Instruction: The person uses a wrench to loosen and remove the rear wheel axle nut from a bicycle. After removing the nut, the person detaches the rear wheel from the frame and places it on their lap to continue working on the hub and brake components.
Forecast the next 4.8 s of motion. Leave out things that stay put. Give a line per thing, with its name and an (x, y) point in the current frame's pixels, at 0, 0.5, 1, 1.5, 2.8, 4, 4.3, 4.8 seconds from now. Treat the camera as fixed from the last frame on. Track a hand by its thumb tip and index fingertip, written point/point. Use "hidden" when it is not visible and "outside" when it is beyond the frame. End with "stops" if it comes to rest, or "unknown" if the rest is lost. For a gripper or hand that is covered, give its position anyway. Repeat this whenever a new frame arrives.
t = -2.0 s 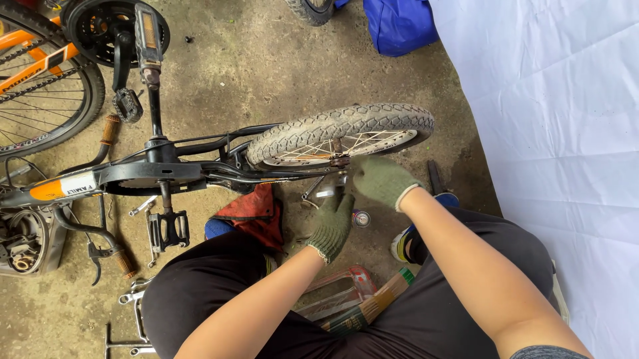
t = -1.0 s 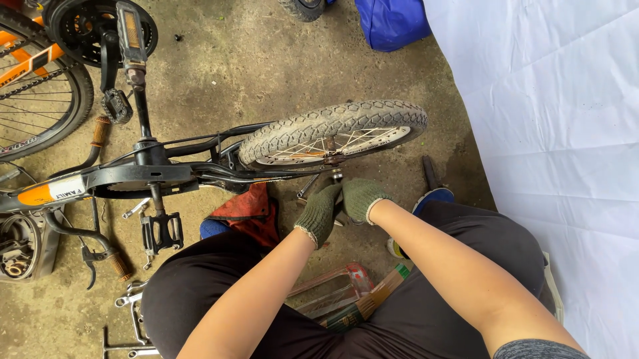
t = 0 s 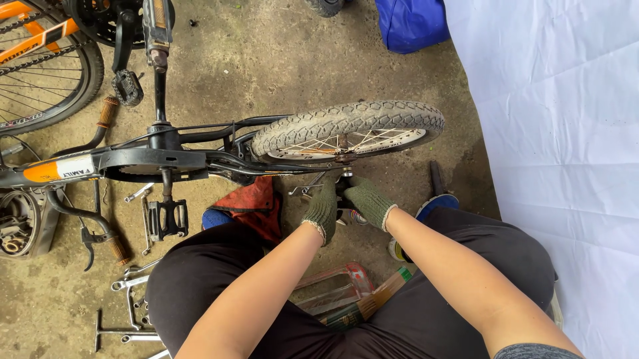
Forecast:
silver offset ring wrench: (319, 184) (308, 187) (311, 185) (380, 176) (340, 186) (373, 178) (344, 180) (307, 182)
left hand: (330, 175)/(341, 185) (324, 181)/(333, 185) (359, 197)/(345, 186) (368, 190)/(356, 177) (328, 179)/(334, 188) (355, 189)/(350, 174) (358, 192)/(353, 182) (335, 181)/(340, 181)
right hand: (343, 198)/(336, 188) (343, 202)/(337, 182) (353, 181)/(349, 179) (382, 148)/(376, 145) (342, 175)/(336, 181) (389, 161)/(384, 155) (387, 166)/(395, 171) (372, 169)/(380, 167)

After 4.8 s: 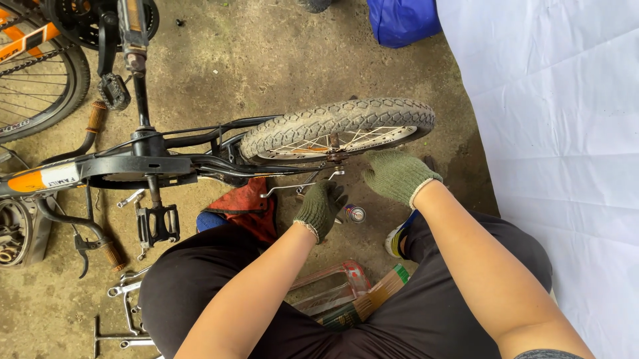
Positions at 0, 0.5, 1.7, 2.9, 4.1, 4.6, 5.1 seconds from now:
silver offset ring wrench: (303, 184) (302, 180) (301, 182) (299, 180) (378, 177) (302, 183) (330, 181)
left hand: (331, 182)/(336, 182) (332, 185)/(335, 182) (327, 180)/(323, 178) (321, 185)/(320, 172) (359, 196)/(341, 165) (349, 191)/(339, 179) (337, 178)/(329, 173)
right hand: (367, 170)/(375, 168) (373, 154)/(385, 159) (365, 164)/(378, 170) (379, 142)/(391, 146) (385, 140)/(395, 145) (386, 138)/(394, 142) (387, 154)/(392, 152)

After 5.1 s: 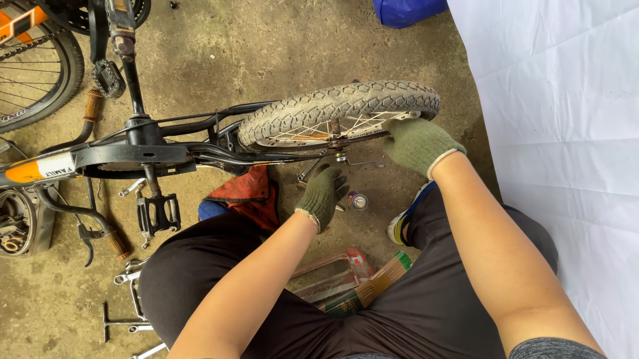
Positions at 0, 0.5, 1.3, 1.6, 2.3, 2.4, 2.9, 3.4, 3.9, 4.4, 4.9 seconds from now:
silver offset ring wrench: (332, 172) (343, 175) (311, 173) (304, 173) (369, 162) (383, 167) (309, 174) (333, 173) (340, 175) (326, 172) (301, 173)
left hand: (338, 168)/(330, 163) (339, 179)/(340, 171) (318, 170)/(329, 182) (326, 164)/(325, 170) (371, 179)/(357, 160) (376, 186)/(363, 162) (356, 179)/(350, 176) (336, 170)/(328, 169) (337, 175)/(339, 171) (317, 168)/(333, 182) (323, 163)/(321, 167)
right hand: (391, 143)/(396, 141) (356, 188)/(360, 181) (336, 185)/(334, 181) (344, 188)/(339, 183) (376, 138)/(377, 139) (374, 133)/(371, 134) (377, 142)/(384, 142) (373, 150)/(381, 150) (342, 182)/(344, 181) (341, 177)/(338, 182) (335, 178)/(333, 183)

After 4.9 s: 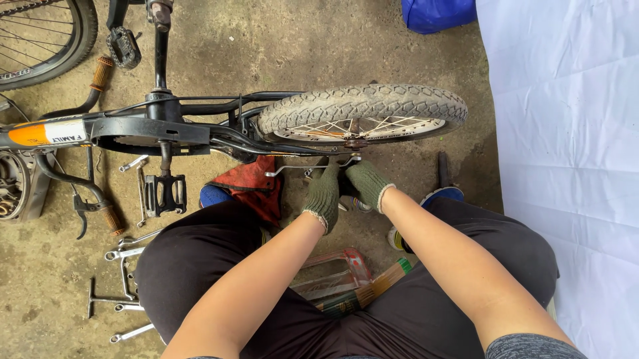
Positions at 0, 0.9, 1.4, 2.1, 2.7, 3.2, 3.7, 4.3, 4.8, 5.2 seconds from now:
silver offset ring wrench: (313, 167) (323, 165) (359, 173) (315, 170) (320, 163) (389, 164) (364, 172) (358, 173) (315, 167) (307, 166)
left hand: (340, 158)/(334, 162) (385, 198)/(377, 181) (389, 205)/(378, 199) (344, 179)/(345, 177) (353, 175)/(339, 162) (390, 196)/(379, 174) (388, 198)/(376, 187) (397, 211)/(382, 202) (360, 193)/(349, 193) (323, 170)/(329, 169)
right hand: (346, 175)/(343, 180) (418, 149)/(417, 145) (349, 177)/(362, 177) (332, 184)/(339, 177) (377, 159)/(376, 153) (391, 134)/(399, 135) (344, 141)/(371, 135) (334, 167)/(350, 160) (322, 167)/(332, 165) (335, 162)/(334, 157)

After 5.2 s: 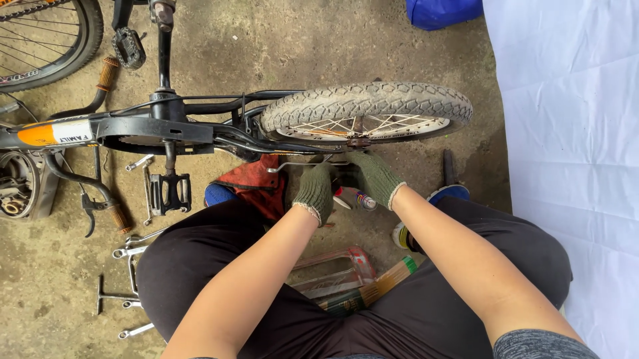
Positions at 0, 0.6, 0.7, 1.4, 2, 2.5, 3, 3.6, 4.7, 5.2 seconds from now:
silver offset ring wrench: (316, 164) (368, 165) (378, 168) (388, 163) (400, 163) (401, 164) (390, 165) (368, 168) (365, 176) (351, 173)
left hand: (331, 168)/(337, 166) (372, 185)/(357, 149) (377, 190)/(363, 150) (385, 208)/(379, 157) (388, 199)/(381, 163) (388, 204)/(380, 169) (382, 203)/(380, 174) (358, 186)/(355, 178) (345, 180)/(337, 176) (346, 176)/(334, 171)
right hand: (344, 159)/(343, 155) (387, 125)/(400, 125) (387, 124)/(399, 125) (380, 150)/(400, 148) (376, 155)/(396, 162) (379, 153)/(390, 144) (385, 186)/(400, 150) (358, 183)/(381, 159) (344, 185)/(357, 180) (327, 177)/(334, 177)

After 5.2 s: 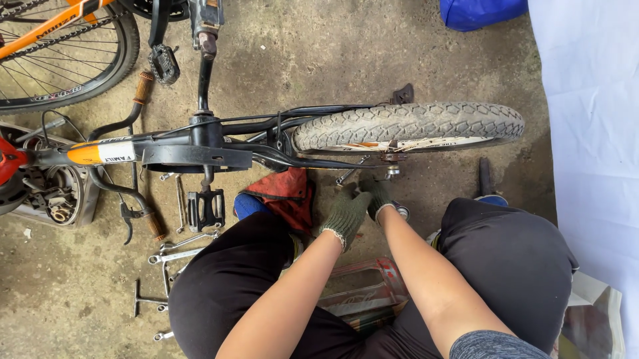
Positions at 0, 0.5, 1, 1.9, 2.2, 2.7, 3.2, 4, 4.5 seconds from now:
silver offset ring wrench: (376, 185) (352, 181) (357, 184) (356, 182) (354, 185) (356, 188) (349, 184) (359, 187) (363, 187)
left hand: (372, 193)/(359, 186) (324, 180)/(322, 195) (325, 179)/(320, 177) (327, 181)/(318, 191) (325, 183)/(317, 193) (331, 190)/(322, 190) (306, 175)/(317, 174) (308, 169)/(315, 188) (329, 164)/(322, 177)
right hand: (350, 188)/(357, 187) (321, 186)/(329, 185) (332, 182)/(328, 186) (410, 149)/(443, 104) (404, 148)/(436, 101) (387, 146)/(411, 101) (425, 129)/(446, 89) (398, 129)/(422, 98) (362, 140)/(380, 106)

